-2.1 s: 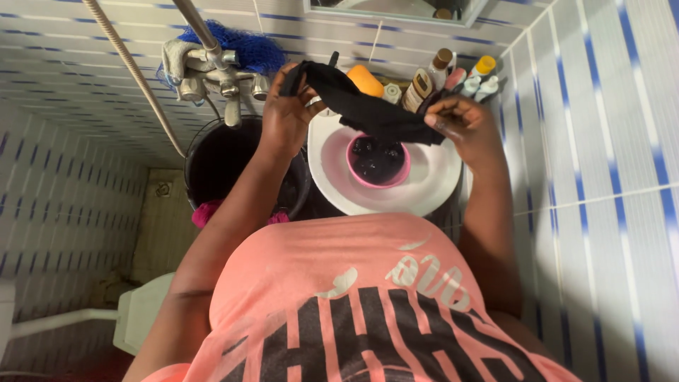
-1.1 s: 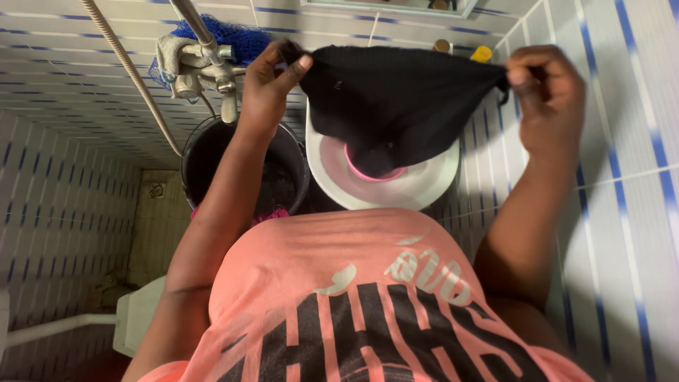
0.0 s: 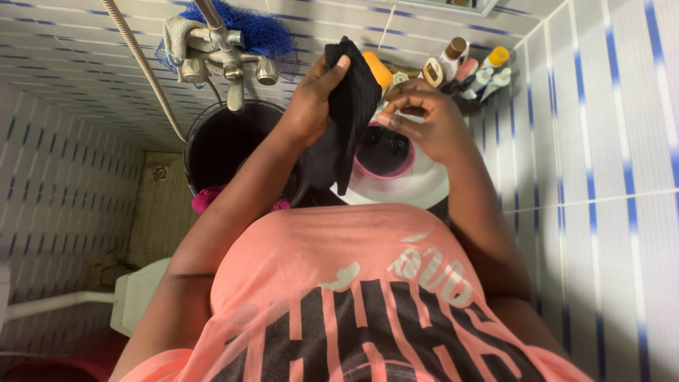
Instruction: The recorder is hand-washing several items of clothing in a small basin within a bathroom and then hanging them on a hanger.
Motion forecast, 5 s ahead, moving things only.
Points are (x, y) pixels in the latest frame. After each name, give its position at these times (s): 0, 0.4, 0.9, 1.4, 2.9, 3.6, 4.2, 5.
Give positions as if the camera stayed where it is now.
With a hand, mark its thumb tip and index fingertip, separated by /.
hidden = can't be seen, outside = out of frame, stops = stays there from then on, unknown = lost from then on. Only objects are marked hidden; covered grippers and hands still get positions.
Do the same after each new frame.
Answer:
black underwear: (351, 106) (363, 114) (364, 109) (390, 108) (383, 115) (392, 121) (390, 115) (383, 112)
left hand: (343, 59)/(357, 57) (348, 63)/(360, 62) (360, 54)/(372, 53) (385, 51)/(396, 54) (391, 62)/(402, 63) (398, 66)/(408, 65) (392, 62)/(401, 63) (382, 54)/(391, 53)
right hand: (382, 121)/(386, 110) (386, 123)/(391, 117) (470, 160)/(473, 149) (539, 209)/(536, 199) (527, 248)/(530, 229) (545, 218)/(539, 224) (647, 239)/(584, 189) (558, 185)/(553, 196)

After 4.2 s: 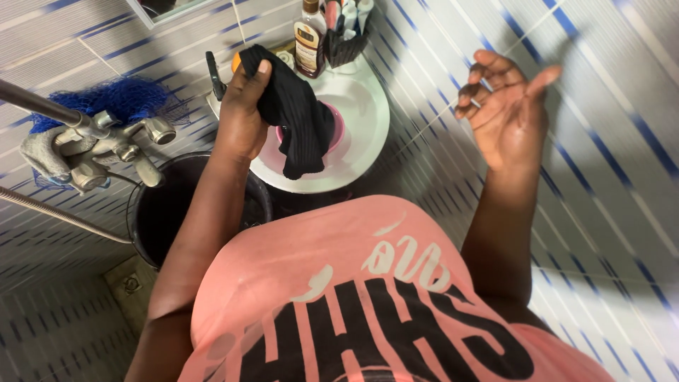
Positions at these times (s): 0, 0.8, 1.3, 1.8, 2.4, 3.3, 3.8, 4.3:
black underwear: (294, 109) (288, 111) (292, 106) (301, 106) (272, 127) (203, 175) (218, 220) (194, 210)
left hand: (262, 65)/(272, 61) (250, 64)/(259, 59) (257, 57)/(267, 52) (269, 57)/(280, 57) (224, 92)/(236, 87) (117, 169)/(118, 147) (167, 205)/(151, 200) (96, 266)/(79, 274)
right hand: (553, 75)/(484, 67) (452, 78)/(461, 89) (551, 5)/(545, 10) (482, 35)/(483, 37) (344, 62)/(322, 58) (273, 115)/(269, 110) (221, 195)/(175, 193) (200, 152)/(195, 144)

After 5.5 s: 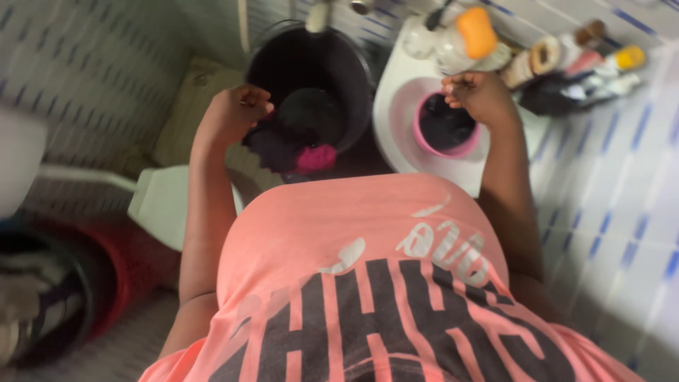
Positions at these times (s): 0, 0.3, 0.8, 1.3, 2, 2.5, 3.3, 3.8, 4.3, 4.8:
black underwear: (446, 122) (446, 122) (453, 115) (484, 104) (466, 109) (455, 101) (475, 95) (455, 96) (481, 99) (459, 114)
left hand: (271, 107)/(266, 98) (328, 97)/(325, 87) (361, 115)/(362, 105) (440, 116)/(448, 90) (469, 92)/(468, 80) (476, 78)/(479, 49) (461, 69)/(473, 41) (475, 81)/(483, 55) (466, 65)/(465, 48) (460, 87)/(475, 66)
right hand: (445, 89)/(441, 85) (470, 122)/(473, 124) (458, 128)/(471, 122) (511, 96)/(517, 89) (480, 119)/(492, 104) (456, 113)/(453, 106) (516, 108)/(526, 98) (455, 112)/(468, 104) (536, 105)/(547, 91) (488, 108)/(488, 97)

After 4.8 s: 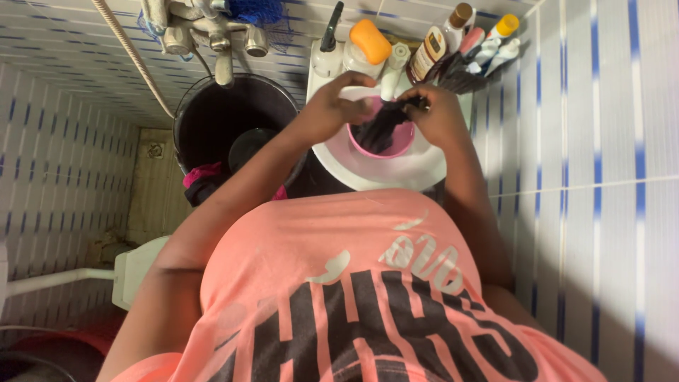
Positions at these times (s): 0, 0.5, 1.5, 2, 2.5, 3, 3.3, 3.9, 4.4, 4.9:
black underwear: (382, 125) (367, 125) (404, 114) (368, 134) (376, 128) (410, 102) (375, 131) (369, 131) (384, 80) (369, 103)
left hand: (366, 108)/(372, 85) (313, 104)/(317, 100) (328, 98)/(335, 95) (318, 100)/(324, 98) (317, 100)/(322, 96) (324, 101)/(330, 98) (320, 102)/(326, 99) (327, 110)/(331, 103) (369, 131)/(368, 115) (363, 103)/(361, 92)
right hand: (404, 113)/(400, 103) (362, 141)/(360, 138) (456, 83)/(454, 76) (374, 140)/(373, 136) (398, 108)/(395, 105) (462, 66)/(457, 60) (390, 121)/(392, 121) (380, 123)/(374, 116) (419, 72)/(423, 56) (413, 140)/(409, 112)

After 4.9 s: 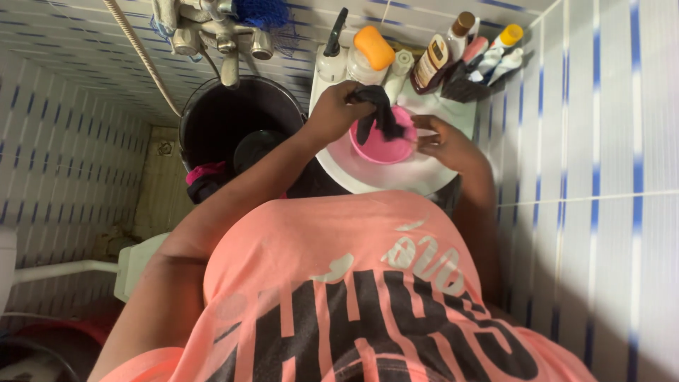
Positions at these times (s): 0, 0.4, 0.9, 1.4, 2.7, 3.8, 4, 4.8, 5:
black underwear: (377, 109) (383, 105) (384, 123) (382, 111) (369, 126) (382, 123) (381, 128) (382, 147) (379, 142)
left hand: (371, 109)/(369, 98) (370, 101)/(370, 81) (362, 144)/(363, 93) (376, 111)/(367, 81) (361, 133)/(365, 116) (388, 153)/(374, 100) (390, 154)/(388, 135) (388, 156)/(394, 149) (389, 157)/(388, 154)
right hand: (419, 147)/(415, 120) (372, 140)/(377, 120) (389, 136)/(385, 117) (373, 143)/(368, 104) (368, 127)/(375, 132) (399, 83)/(396, 102) (405, 82)/(403, 108) (379, 112)/(397, 133) (378, 108)/(396, 131)

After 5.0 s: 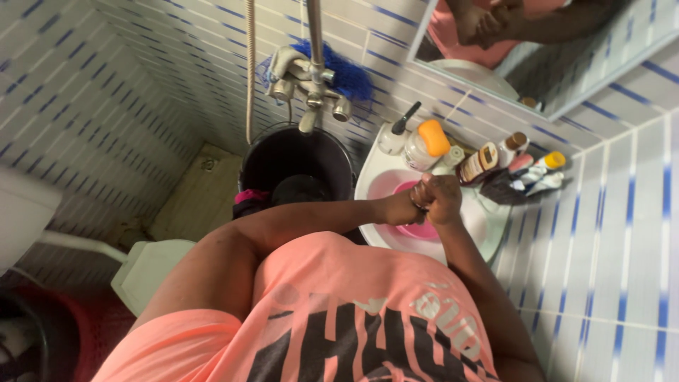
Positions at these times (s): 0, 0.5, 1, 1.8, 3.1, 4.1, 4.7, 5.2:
black underwear: (418, 205) (425, 198) (418, 181) (329, 176) (274, 216) stops
small pink plastic basin: (418, 213) (418, 213) (418, 213) (418, 213) (418, 213) (440, 219) (474, 236) (479, 237)
left hand: (421, 221)/(421, 219) (421, 218)/(421, 214) (413, 203)/(415, 187) (263, 170)/(271, 164) (236, 229)/(229, 214) (295, 177)/(300, 176) (297, 177)/(302, 175) (300, 176)/(306, 176)
right hand: (431, 175)/(439, 200) (430, 169)/(440, 191) (418, 167)/(421, 171) (368, 171)/(370, 163) (334, 185)/(334, 176) (457, 244)/(453, 245) (492, 265)/(492, 258) (493, 264)/(507, 252)

